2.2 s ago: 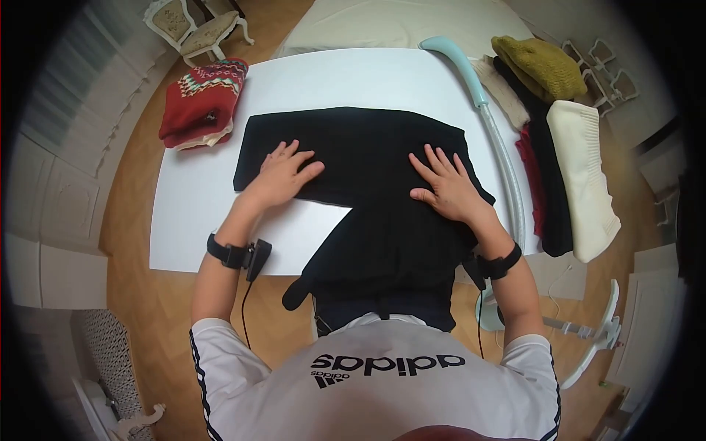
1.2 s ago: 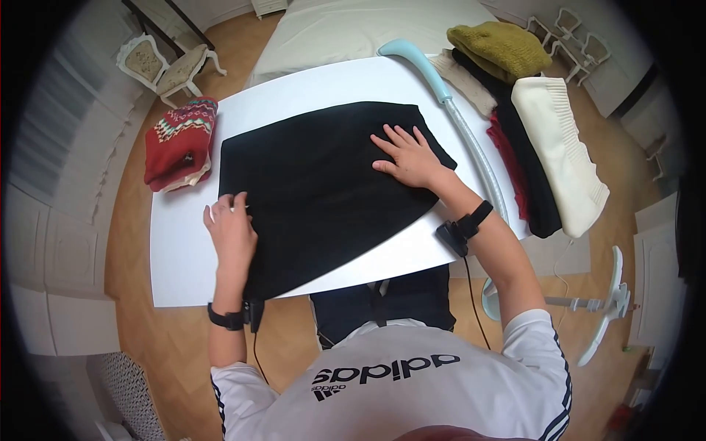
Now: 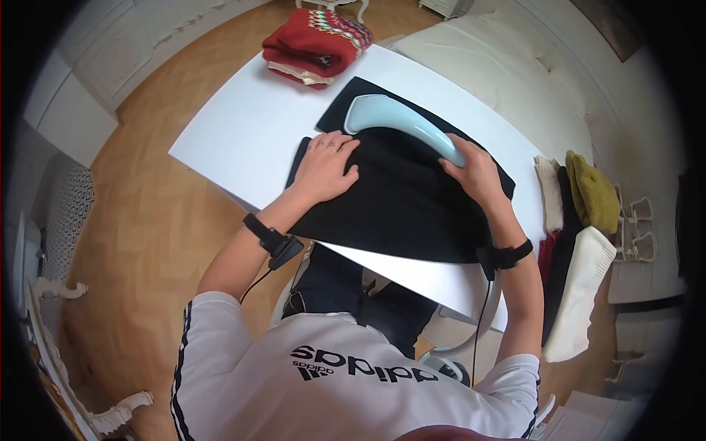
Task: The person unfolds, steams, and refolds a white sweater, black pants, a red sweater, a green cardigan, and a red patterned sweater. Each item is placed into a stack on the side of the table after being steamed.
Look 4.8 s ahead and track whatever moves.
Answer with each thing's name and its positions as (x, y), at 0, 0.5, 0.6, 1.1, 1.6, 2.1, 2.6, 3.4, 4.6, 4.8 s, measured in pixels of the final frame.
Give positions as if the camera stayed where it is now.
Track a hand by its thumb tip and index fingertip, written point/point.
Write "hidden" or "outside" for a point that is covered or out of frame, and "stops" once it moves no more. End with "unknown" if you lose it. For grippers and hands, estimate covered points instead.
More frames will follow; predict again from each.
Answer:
black pants: (403, 185) (403, 185) (403, 185) (403, 185) (403, 185) (403, 185) (403, 185) (415, 187) (443, 190) (437, 188)
light blue garment steamer head with hose: (399, 119) (516, 166) (510, 161) (439, 213) (460, 211) (565, 169) (535, 135) (534, 150) stops
left hand: (353, 166)/(355, 141) (353, 164)/(354, 145) (350, 156)/(352, 140) (339, 139)/(344, 134) (340, 141)/(344, 135) (343, 142)/(345, 140) (345, 145)/(344, 144) (356, 214)/(360, 190) (379, 126)/(361, 101) (369, 138)/(351, 123)
right hand: (448, 162)/(454, 136) (533, 234)/(546, 215) (527, 240)/(542, 220) (488, 278)/(495, 245) (496, 285)/(513, 256) (555, 231)/(566, 225) (530, 162)/(540, 167) (504, 247)/(501, 226) (515, 261)/(529, 263) (509, 256)/(522, 265)

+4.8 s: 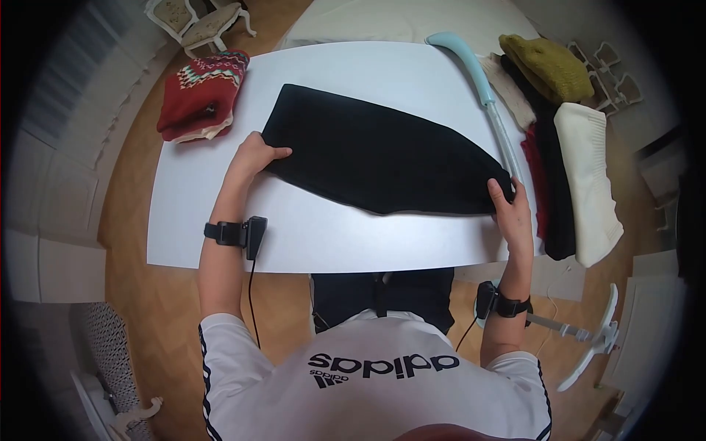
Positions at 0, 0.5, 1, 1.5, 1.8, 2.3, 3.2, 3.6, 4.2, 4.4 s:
black pants: (381, 154) (359, 182) (300, 191) (277, 198) (194, 228) (181, 210) stops
red patterned sweater: (204, 90) (204, 90) (204, 90) (204, 90) (204, 90) (204, 90) (206, 87) (355, 143) (377, 149) (368, 163)
left hand: (288, 150)/(267, 145) (266, 209)/(263, 198) (213, 193)/(258, 207) (217, 202)/(210, 187) (171, 269)/(157, 259) (166, 235)/(154, 236) (230, 90)/(214, 84) (391, 206)/(383, 176) (338, 192)/(325, 167) (321, 205)/(299, 186)
right hand: (490, 182)/(512, 181) (479, 135)/(493, 117) (362, 196)/(347, 183) (398, 207)/(390, 201) (395, 208)/(386, 203) (396, 209)/(388, 204) (399, 211)/(391, 207) (421, 192)/(422, 173) (414, 196)/(420, 153) (432, 175)/(431, 151)

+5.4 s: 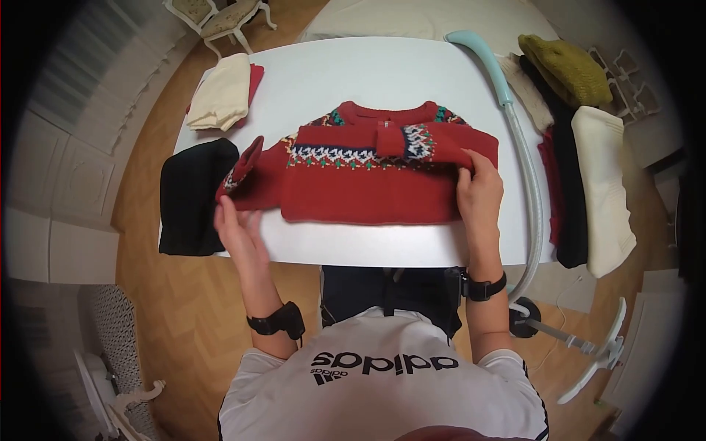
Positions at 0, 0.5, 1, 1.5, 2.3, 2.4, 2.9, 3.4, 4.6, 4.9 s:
light blue garment steamer head with hose: (485, 57) (485, 57) (485, 57) (485, 57) (485, 57) (485, 57) (485, 57) (485, 57) (573, 45) (649, 93)
red patterned sweater: (373, 168) (387, 168) (395, 168) (385, 169) (388, 180) (390, 203) (388, 198) (395, 219) stops
left hand: (231, 197)/(227, 191) (262, 181)/(256, 169) (186, 189)/(164, 174) (302, 151)/(289, 143) (259, 233)/(286, 227) (262, 245)/(295, 244) (368, 196)/(362, 156) (373, 189)/(361, 152) (370, 184)/(361, 153) (369, 184)/(360, 152)
right hand: (466, 168)/(468, 150) (529, 171)/(542, 157) (545, 170)/(550, 163) (467, 163)/(487, 145) (495, 238)/(488, 226) (501, 250)/(494, 247) (423, 209)/(419, 173) (419, 204)/(417, 163) (575, 103)/(590, 95) (640, 144)/(654, 133)

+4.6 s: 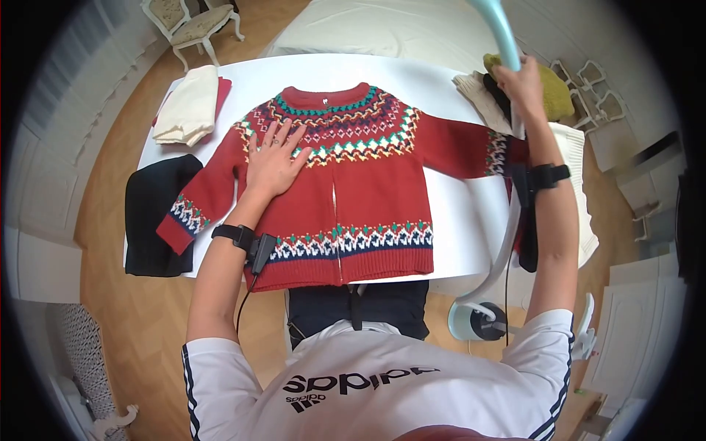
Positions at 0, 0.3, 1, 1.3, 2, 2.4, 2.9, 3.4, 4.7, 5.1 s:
light blue garment steamer head with hose: (499, 28) (567, 44) (458, 148) (479, 142) (412, 228) (332, 206) (385, 281) (304, 117) (403, 153) (404, 151)
red patterned sweater: (333, 182) (333, 182) (333, 182) (333, 182) (333, 182) (333, 182) (333, 182) (333, 182) (327, 187) (319, 190)
right hand: (495, 69)/(513, 62) (552, 73)/(571, 67) (498, 210)/(500, 170) (509, 216)/(515, 175) (475, 294)/(476, 248) (407, 274)/(406, 223) (471, 326)/(463, 284) (360, 166)/(349, 114) (453, 224)/(455, 179) (453, 225)/(458, 180)

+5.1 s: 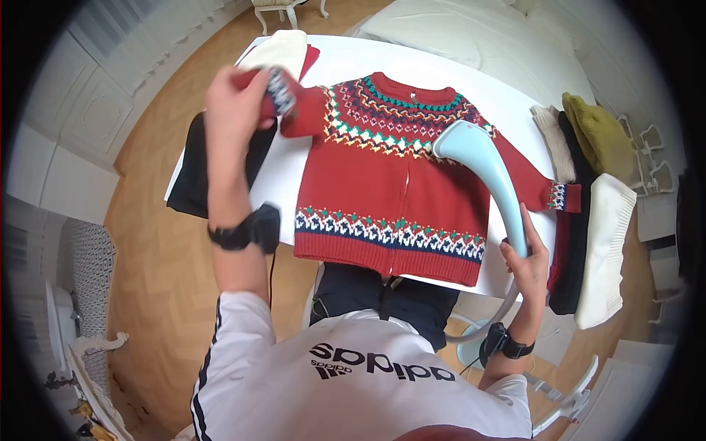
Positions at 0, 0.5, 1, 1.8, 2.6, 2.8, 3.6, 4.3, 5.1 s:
light blue garment steamer head with hose: (485, 165) (519, 159) (399, 142) (567, 149) (597, 172) (594, 169) (525, 93) stops
left hand: (269, 74)/(259, 79) (374, 124)/(369, 110) (321, 123)/(328, 109) (339, 132)/(340, 120) (560, 203)/(557, 193) (543, 146)/(531, 151) (322, 184)/(319, 172) (304, 201)/(305, 195) (298, 253)/(322, 228)
right hand: (506, 247)/(521, 206) (525, 255)/(549, 215) (455, 214)/(453, 164) (558, 229)/(580, 208) (575, 259)/(597, 245) (571, 259)/(595, 244) (531, 133)/(543, 124) (522, 128)/(537, 122) (458, 289)/(452, 248)

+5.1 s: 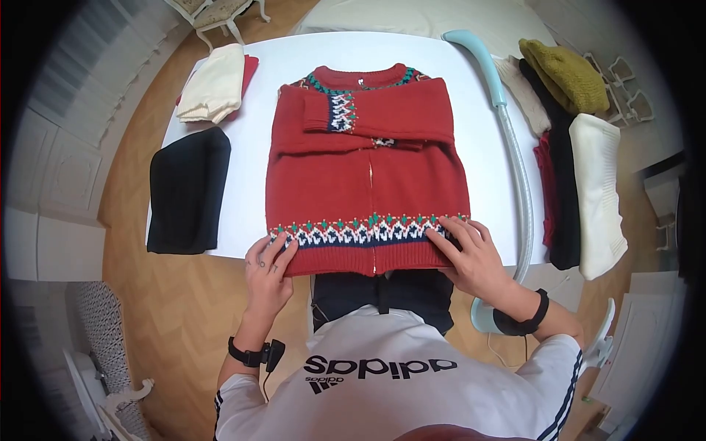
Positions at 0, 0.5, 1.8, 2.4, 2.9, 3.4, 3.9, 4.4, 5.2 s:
red patterned sweater: (368, 171) (365, 140) (372, 169) (339, 171) (339, 168) (372, 169) (399, 181) (396, 181) (387, 180)
left hand: (279, 271)/(295, 243) (262, 210)/(265, 195) (380, 177)/(373, 144) (394, 196)/(375, 157) (390, 210)/(372, 170) (402, 198)/(398, 162) (324, 170)/(309, 145) (313, 168)/(313, 165) (331, 123)/(344, 127)
right hand: (449, 271)/(431, 233) (489, 203)/(478, 182) (451, 146)/(436, 150) (342, 159)/(350, 129) (322, 168)/(326, 137) (458, 137)/(436, 129) (485, 185)/(505, 165) (482, 184)/(480, 179) (460, 182)/(453, 173)

